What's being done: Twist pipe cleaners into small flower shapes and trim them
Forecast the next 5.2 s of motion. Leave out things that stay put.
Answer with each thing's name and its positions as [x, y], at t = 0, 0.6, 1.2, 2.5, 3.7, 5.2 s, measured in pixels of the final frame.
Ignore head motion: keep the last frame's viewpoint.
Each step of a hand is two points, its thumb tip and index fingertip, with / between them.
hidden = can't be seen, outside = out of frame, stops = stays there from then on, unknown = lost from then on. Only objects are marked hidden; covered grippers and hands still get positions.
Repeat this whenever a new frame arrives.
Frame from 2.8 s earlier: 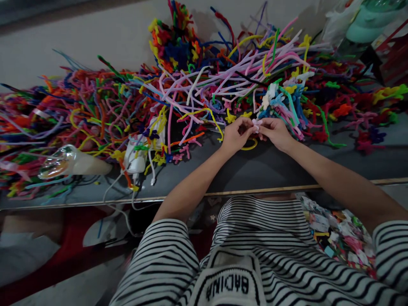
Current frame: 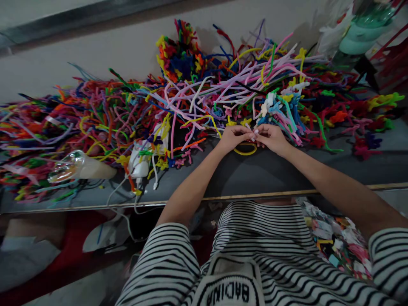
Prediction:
left hand: [255, 135]/[252, 135] [258, 139]/[257, 131] [257, 142]/[257, 131] [257, 140]/[256, 128] [256, 139]/[258, 130] [257, 133]/[252, 135]

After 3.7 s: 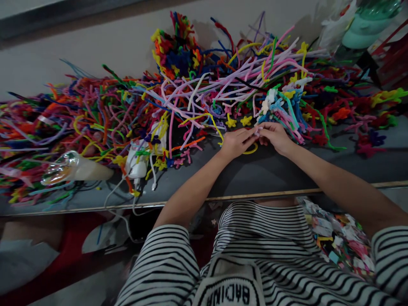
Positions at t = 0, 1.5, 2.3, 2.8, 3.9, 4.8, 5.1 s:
left hand: [256, 138]/[259, 128] [258, 132]/[252, 133] [253, 125]/[250, 126] [256, 129]/[254, 129] [258, 134]/[253, 131] [255, 132]/[254, 121] [257, 134]/[252, 133]
right hand: [255, 132]/[256, 133] [250, 133]/[254, 133] [254, 130]/[248, 125] [253, 130]/[250, 126] [251, 135]/[253, 136] [253, 130]/[254, 129] [253, 130]/[255, 128]

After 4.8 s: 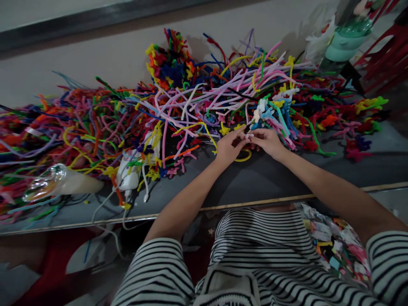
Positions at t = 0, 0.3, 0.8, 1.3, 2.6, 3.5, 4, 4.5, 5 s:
left hand: [248, 140]/[247, 129] [250, 141]/[245, 141] stops

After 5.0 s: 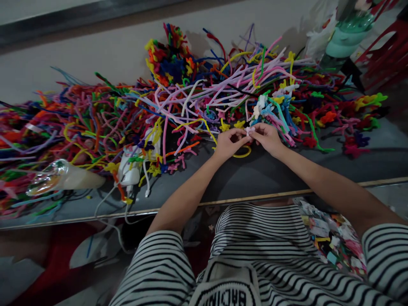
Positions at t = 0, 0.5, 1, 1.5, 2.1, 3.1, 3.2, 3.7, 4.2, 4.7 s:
left hand: [251, 136]/[247, 135] [246, 131]/[246, 135] [246, 130]/[245, 134] [249, 132]/[244, 132] [247, 132]/[245, 135] [243, 135]/[243, 136] [242, 135]/[243, 136] [249, 135]/[245, 133] [243, 130]/[244, 133] [247, 133]/[245, 132]

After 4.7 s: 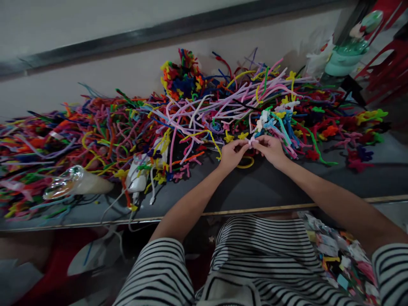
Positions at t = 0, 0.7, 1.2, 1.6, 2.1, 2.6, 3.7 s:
left hand: [250, 144]/[249, 144] [250, 143]/[249, 147] [252, 145]/[250, 147] [250, 145]/[249, 146] [252, 147]/[252, 143] [253, 147]/[251, 144] [245, 142]/[242, 136]

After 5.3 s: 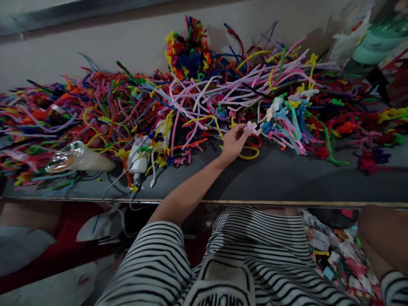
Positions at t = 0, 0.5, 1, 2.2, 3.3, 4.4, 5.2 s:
left hand: [251, 128]/[250, 126] [251, 128]/[251, 127] [247, 125]/[242, 119] [251, 132]/[252, 132] [252, 132]/[251, 130] [255, 136]/[255, 132] [253, 137]/[253, 130]

